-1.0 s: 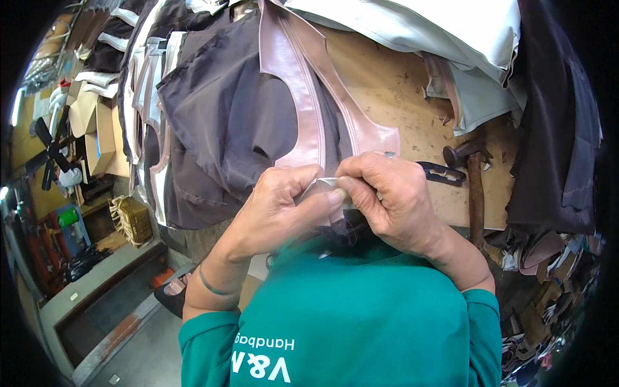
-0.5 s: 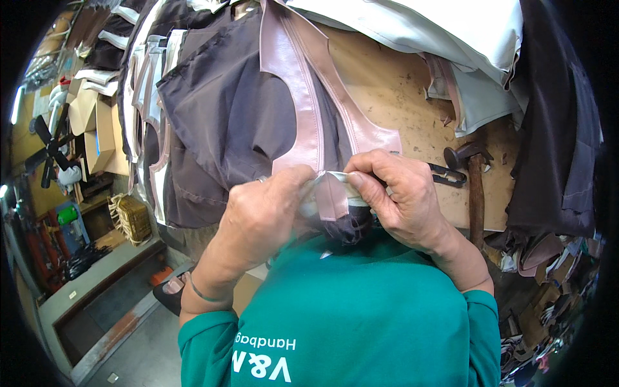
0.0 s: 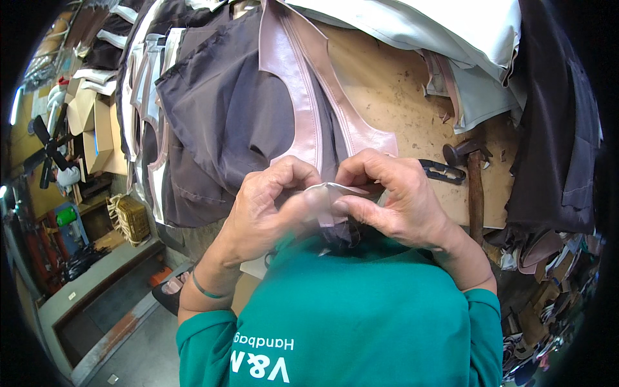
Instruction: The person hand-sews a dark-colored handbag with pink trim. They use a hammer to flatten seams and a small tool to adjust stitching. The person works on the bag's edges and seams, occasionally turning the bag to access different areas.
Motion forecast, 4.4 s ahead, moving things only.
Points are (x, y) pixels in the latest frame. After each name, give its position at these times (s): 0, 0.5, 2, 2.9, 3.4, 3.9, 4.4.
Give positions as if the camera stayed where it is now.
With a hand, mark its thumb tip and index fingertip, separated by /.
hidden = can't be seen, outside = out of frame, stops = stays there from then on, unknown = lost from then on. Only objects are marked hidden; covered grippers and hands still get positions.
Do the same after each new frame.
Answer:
left hand: (313, 192)/(314, 186) (323, 205)/(327, 192) (313, 196)/(312, 186) (313, 199)/(314, 189) (319, 206)/(322, 194) (322, 201)/(322, 209) (324, 216)/(323, 221)
right hand: (339, 206)/(342, 183) (356, 192)/(350, 182) (358, 192)/(345, 179) (354, 189)/(349, 188) (352, 206)/(342, 189) (353, 218)/(343, 208) (362, 211)/(359, 203)

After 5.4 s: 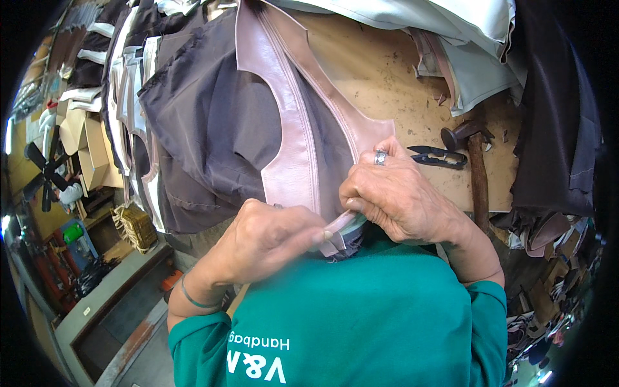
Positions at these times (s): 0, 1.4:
left hand: (318, 234)/(321, 231) (329, 223)/(335, 218)

